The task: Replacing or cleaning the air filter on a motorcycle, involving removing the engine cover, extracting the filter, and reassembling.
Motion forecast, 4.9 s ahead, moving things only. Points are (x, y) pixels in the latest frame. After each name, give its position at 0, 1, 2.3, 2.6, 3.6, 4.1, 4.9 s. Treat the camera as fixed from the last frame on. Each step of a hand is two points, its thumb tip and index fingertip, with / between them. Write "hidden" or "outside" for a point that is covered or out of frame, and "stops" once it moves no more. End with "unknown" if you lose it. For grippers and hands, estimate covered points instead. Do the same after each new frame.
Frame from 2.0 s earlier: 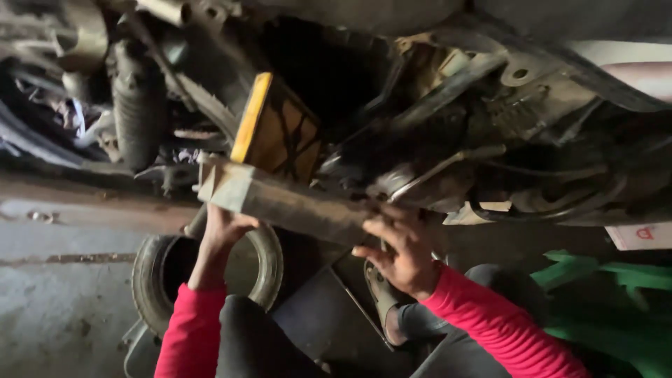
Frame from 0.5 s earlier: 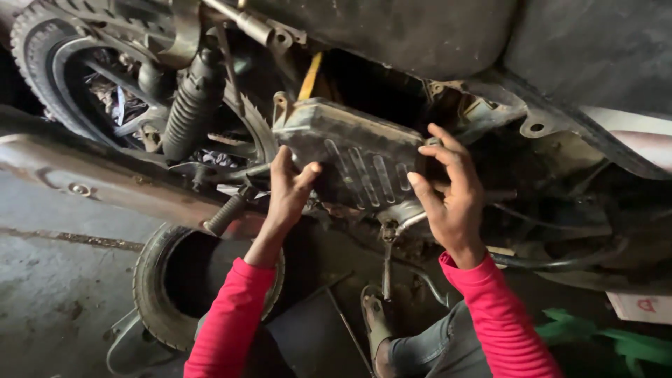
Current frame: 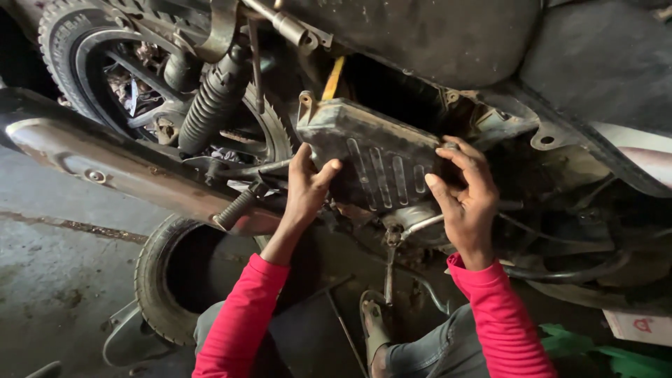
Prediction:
black ribbed air filter cover: (373, 158) (375, 159) (377, 157) (382, 156) (381, 154) (384, 149) (385, 142)
left hand: (341, 159)/(328, 155) (336, 153)/(331, 158) (324, 147)/(312, 171) (328, 146)/(323, 165) (325, 118)/(329, 137) (321, 148)/(320, 140) (333, 140)/(327, 125)
right hand: (429, 176)/(439, 151) (430, 176)/(442, 152) (433, 177)/(444, 151) (436, 172)/(446, 145) (427, 175)/(445, 142) (415, 180)/(446, 136) (417, 170)/(448, 129)

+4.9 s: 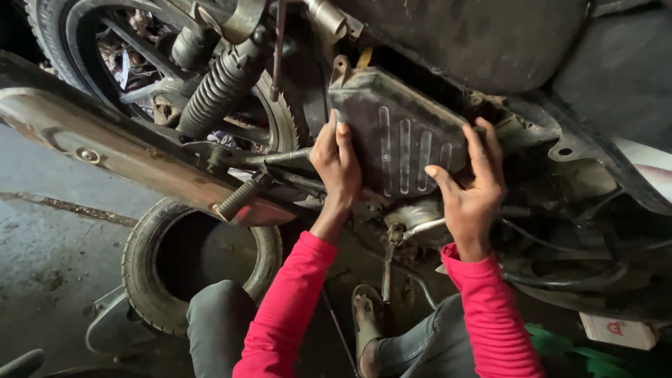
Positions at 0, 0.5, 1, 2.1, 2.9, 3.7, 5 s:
black ribbed air filter cover: (399, 134) (407, 124) (408, 119) (402, 120) (400, 118) (405, 115) (410, 108)
left hand: (343, 128)/(337, 111) (366, 133)/(336, 107) (374, 132)/(352, 107) (363, 183)/(359, 148) (359, 177)/(355, 147) (375, 170)/(346, 129) (362, 184)/(355, 165)
right hand: (430, 167)/(468, 127) (418, 178)/(480, 139) (419, 168)/(478, 126) (414, 177)/(450, 139) (405, 180)/(445, 141) (400, 178)/(429, 140) (349, 180)/(343, 169)

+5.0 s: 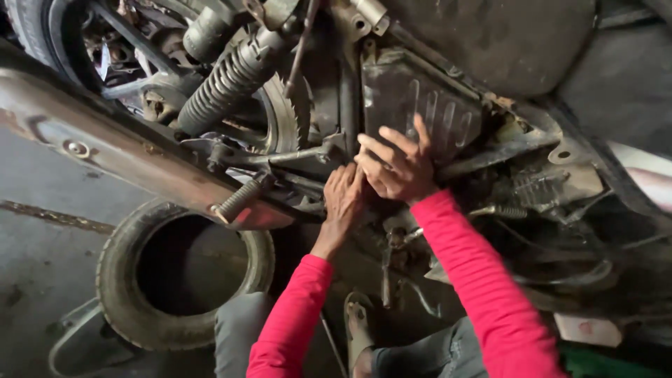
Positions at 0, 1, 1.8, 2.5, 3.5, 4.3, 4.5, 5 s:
black ribbed air filter cover: (418, 107) (415, 108) (415, 103) (408, 119) (404, 115) (412, 119) (413, 118) (407, 118)
left hand: (366, 181)/(361, 162) (358, 185)/(361, 171) (362, 181)/(366, 156) (353, 186)/(354, 156) (357, 192)/(365, 161) (355, 193)/(369, 163) (358, 192)/(369, 162) (358, 182)/(360, 168)
right hand: (363, 173)/(358, 162) (378, 177)/(361, 165) (378, 178)/(370, 167) (372, 184)/(363, 172) (373, 185)/(370, 173) (420, 172)/(440, 135) (420, 171)/(440, 133) (406, 197)/(417, 169)

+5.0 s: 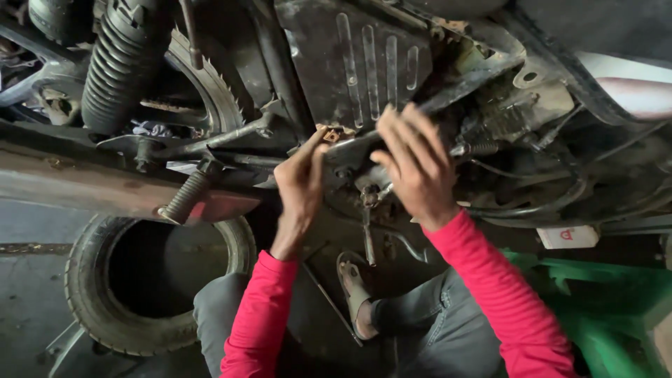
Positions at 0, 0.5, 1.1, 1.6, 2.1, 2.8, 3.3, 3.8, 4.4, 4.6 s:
black ribbed air filter cover: (357, 61) (363, 81) (363, 81) (363, 81) (363, 81) (378, 85) (374, 91) (377, 96) (392, 94) (386, 89)
left hand: (319, 146)/(318, 131) (323, 168)/(347, 156) (345, 171)/(352, 160) (361, 182)/(361, 177) (340, 161)/(357, 172) (370, 166)/(360, 125) (377, 157)/(368, 120) (377, 159)/(366, 121) (364, 163)/(373, 126) (359, 158)/(370, 118)
right hand: (373, 154)/(379, 121) (350, 204)/(345, 189) (362, 198)/(354, 188) (375, 208)/(362, 196) (423, 171)/(427, 163) (494, 65)/(502, 81) (506, 67)/(493, 88) unknown

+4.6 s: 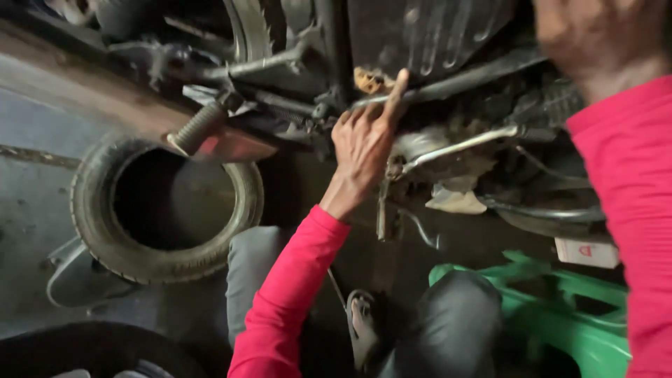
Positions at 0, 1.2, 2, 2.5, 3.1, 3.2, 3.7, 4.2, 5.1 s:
black ribbed air filter cover: (425, 37) (441, 106) (485, 39) stops
blue T-handle socket wrench: (337, 291) (337, 291) (324, 280) (321, 257) (421, 305) outside outside (660, 236) outside
left hand: (382, 115)/(401, 69) (363, 120)/(378, 90) (332, 282)/(322, 286) (326, 294)/(321, 295) (350, 226)/(339, 214) (397, 224)/(370, 208) (476, 207)/(464, 192) (494, 184)/(494, 170) (516, 188)/(522, 161)

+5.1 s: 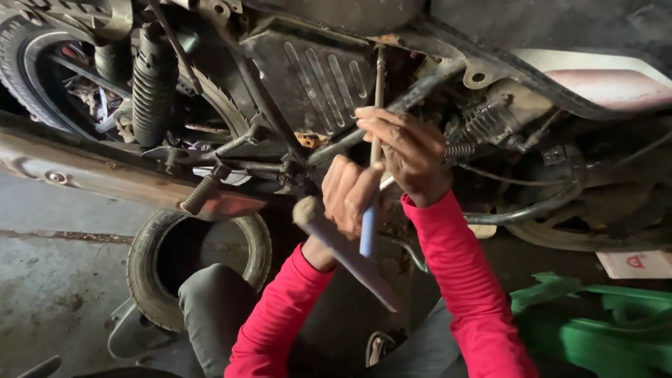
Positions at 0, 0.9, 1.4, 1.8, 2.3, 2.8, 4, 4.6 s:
blue T-handle socket wrench: (372, 194) (387, 197) (400, 201) (380, 197) (377, 189) (387, 187) (360, 186) (362, 190)
left hand: (393, 191)/(376, 167) (397, 187)/(393, 176) (398, 187)/(397, 173) (395, 170)/(386, 156) (404, 162)/(388, 149) (407, 150)/(398, 143) (394, 131)/(385, 125) (391, 130)/(385, 120)
right hand: (371, 126)/(366, 119) (422, 197)/(423, 182) (457, 305)/(451, 309) (356, 310)/(337, 306) (399, 304)/(355, 271) (396, 291)/(350, 255) (351, 328)/(319, 278) (371, 333)/(324, 282)

